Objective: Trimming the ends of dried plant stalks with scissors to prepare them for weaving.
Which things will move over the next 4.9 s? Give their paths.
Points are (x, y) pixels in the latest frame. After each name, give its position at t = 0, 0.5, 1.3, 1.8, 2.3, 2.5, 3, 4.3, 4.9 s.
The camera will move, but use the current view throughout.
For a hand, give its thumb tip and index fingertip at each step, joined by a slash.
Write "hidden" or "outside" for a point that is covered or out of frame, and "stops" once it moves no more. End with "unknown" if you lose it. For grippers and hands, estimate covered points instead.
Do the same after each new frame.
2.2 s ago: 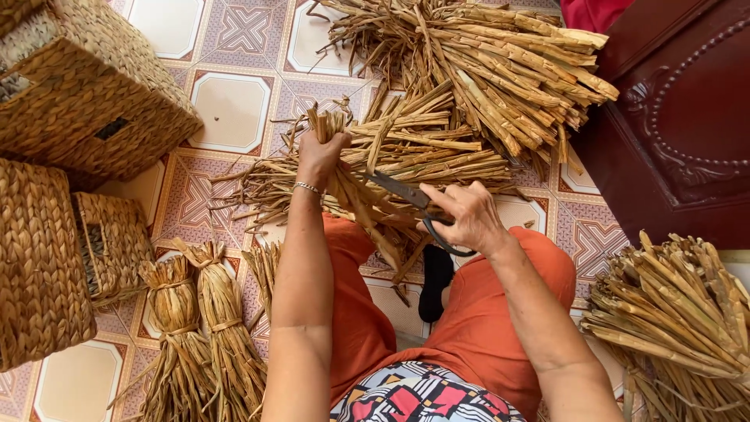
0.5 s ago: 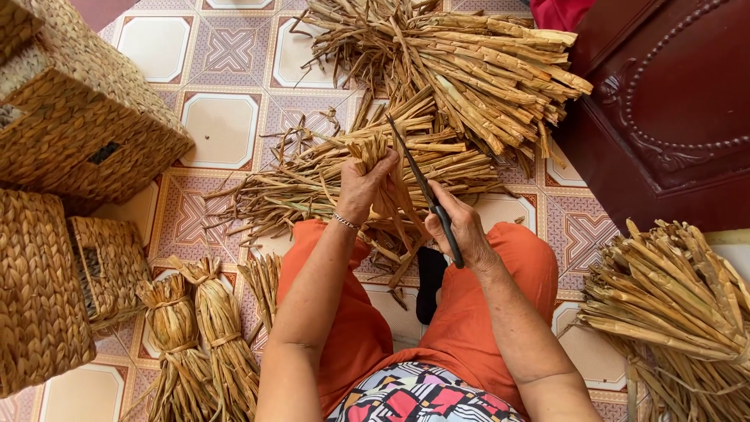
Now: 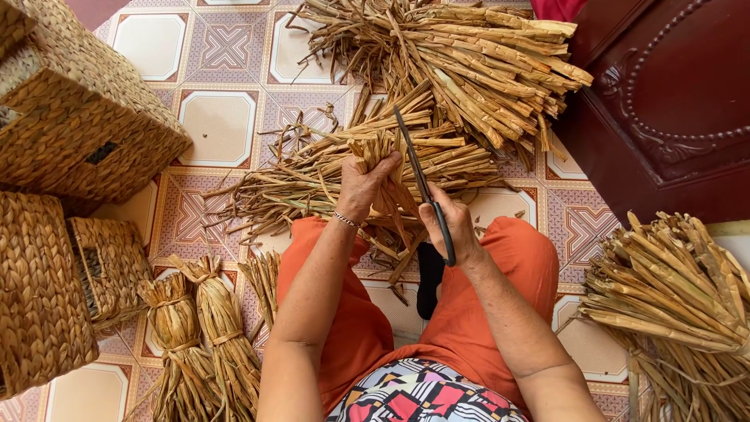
large black scissors: (428, 197) (461, 198) (436, 187) (439, 180) (428, 197) (422, 198) (421, 201) (419, 200) (411, 199)
thick bunch of dried stalks: (384, 178) (327, 170) (370, 180) (377, 179) (382, 182) (381, 180) (382, 183) (354, 167) (376, 177)
left hand: (397, 158)/(397, 156) (321, 135)/(317, 130) (377, 154)/(376, 155) (388, 157)/(383, 150) (395, 157)/(394, 153) (388, 151)/(389, 150) (390, 154)/(391, 154) (359, 140)/(358, 139) (382, 152)/(386, 149)
right hand: (423, 205)/(425, 178) (475, 180)/(451, 193) (446, 189)/(433, 193) (448, 198)/(434, 163) (423, 206)/(432, 175) (413, 214)/(427, 177) (416, 207)/(421, 183) (423, 221)/(416, 185) (399, 217)/(416, 177)

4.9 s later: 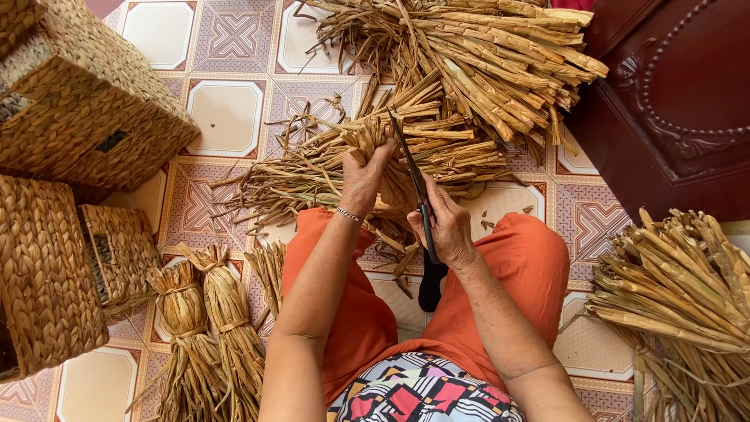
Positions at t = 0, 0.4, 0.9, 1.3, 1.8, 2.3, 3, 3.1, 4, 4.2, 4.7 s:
large black scissors: (420, 193) (422, 190) (461, 186) (457, 171) (451, 155) (427, 179) (406, 178) (406, 176) (434, 146) (429, 139) (427, 171)
thick bunch of dried stalks: (384, 170) (387, 174) (343, 172) (352, 176) (361, 168) (367, 161) (371, 165) (372, 165) (346, 162) (345, 160) (364, 147)
left hand: (391, 144)/(395, 142) (388, 142)/(391, 139) (354, 143)/(345, 129) (364, 151)/(358, 145) (369, 140)/(366, 137) (374, 129)/(375, 128) (379, 137)/(380, 131) (378, 139)/(379, 134) (357, 140)/(350, 131) (350, 132)/(345, 133) (363, 123)/(363, 123)
right hand: (407, 211)/(425, 170) (414, 202)/(425, 175) (478, 171)/(451, 182) (475, 152)/(446, 168) (451, 151)/(445, 162) (428, 192)/(423, 163) (397, 197)/(412, 162) (398, 193)/(411, 163) (428, 130)/(427, 147) (425, 137)/(421, 148) (423, 183)/(422, 154)

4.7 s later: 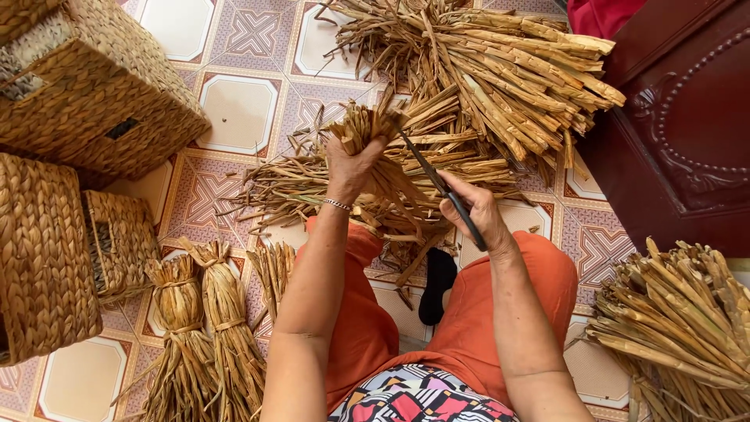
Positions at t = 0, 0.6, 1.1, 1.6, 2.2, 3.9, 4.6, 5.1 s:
large black scissors: (443, 190) (423, 197) (421, 197) (425, 197) (460, 181) (468, 205) (448, 199) (433, 217)
thick bunch of dried stalks: (381, 162) (391, 177) (392, 177) (396, 178) (340, 83) (208, 39) (204, 124) (206, 171)
left hand: (383, 138)/(383, 138) (391, 148)/(393, 143) (393, 149)/(393, 144) (400, 154)/(401, 147) (326, 44)/(328, 54) outside (87, 87)/(106, 80) (82, 149)/(116, 147)
right hand: (438, 202)/(439, 172) (415, 226)/(436, 175) (410, 221)/(433, 178) (416, 218)/(435, 181) (455, 176)/(454, 181) (469, 216)/(447, 199) (484, 209)/(427, 191) (465, 220)/(412, 213)

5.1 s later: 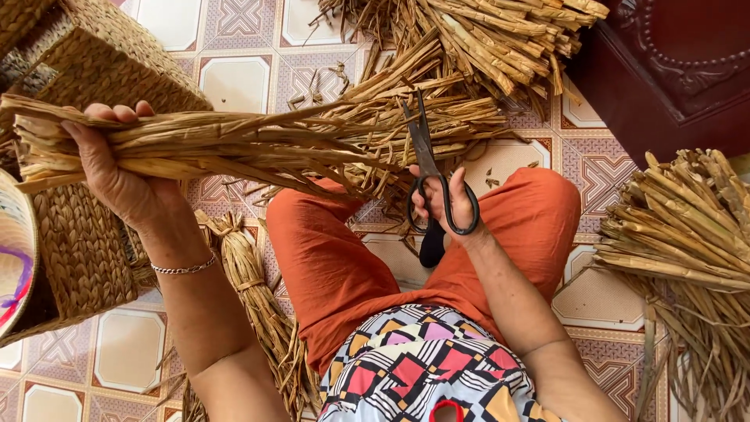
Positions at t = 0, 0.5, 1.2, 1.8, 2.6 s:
large black scissors: (430, 170) (454, 160) (434, 192) (423, 170) (423, 166)
thick bunch of dried stalks: (193, 143) (182, 137) (168, 177) (158, 208) (161, 230)
left hand: (65, 130)/(100, 126) (62, 124)/(88, 114) unknown
right hand: (463, 168)/(410, 169) (464, 162)/(431, 163) (442, 179)/(422, 192) (419, 162)/(417, 174) (411, 162)/(420, 174)

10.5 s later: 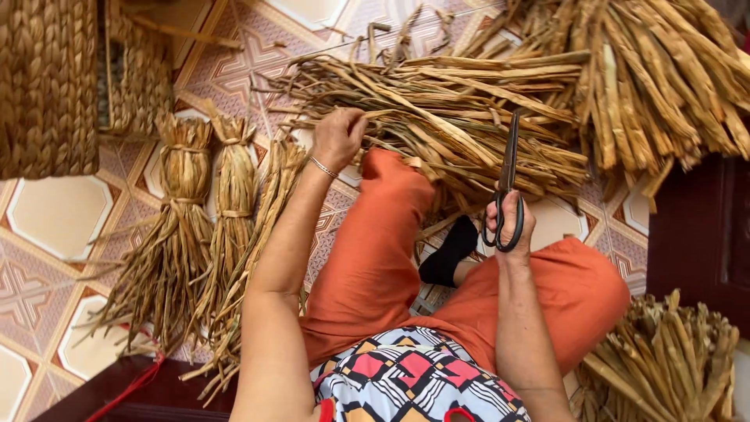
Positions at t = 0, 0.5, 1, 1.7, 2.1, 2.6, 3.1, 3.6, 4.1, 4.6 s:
large black scissors: (506, 188) (581, 232) (580, 238) (568, 229) (563, 235) (534, 235) (535, 228) (536, 229) (533, 221) (537, 220)
small bunch of dried stalks: hidden hidden (462, 156) (532, 188) (528, 209) (515, 215) (494, 144) (502, 161) (511, 178) (510, 189)
left hand: (366, 121)/(363, 119) (453, 147)/(459, 133) (473, 167)/(482, 158) (502, 198)/(496, 196) (496, 229)/(490, 227) (495, 242)/(487, 232) (478, 160)/(480, 153) (435, 139)/(440, 134) (513, 186)/(509, 184) (509, 204)/(507, 201)
right hand: (511, 193)/(497, 185) (599, 241)/(565, 224) (596, 246)/(566, 230) (584, 243)/(562, 224) (564, 245)/(563, 222) (532, 241)/(538, 222) (536, 232)/(513, 226) (544, 230)/(518, 223) (543, 230)/(517, 233) (546, 230)/(522, 222)

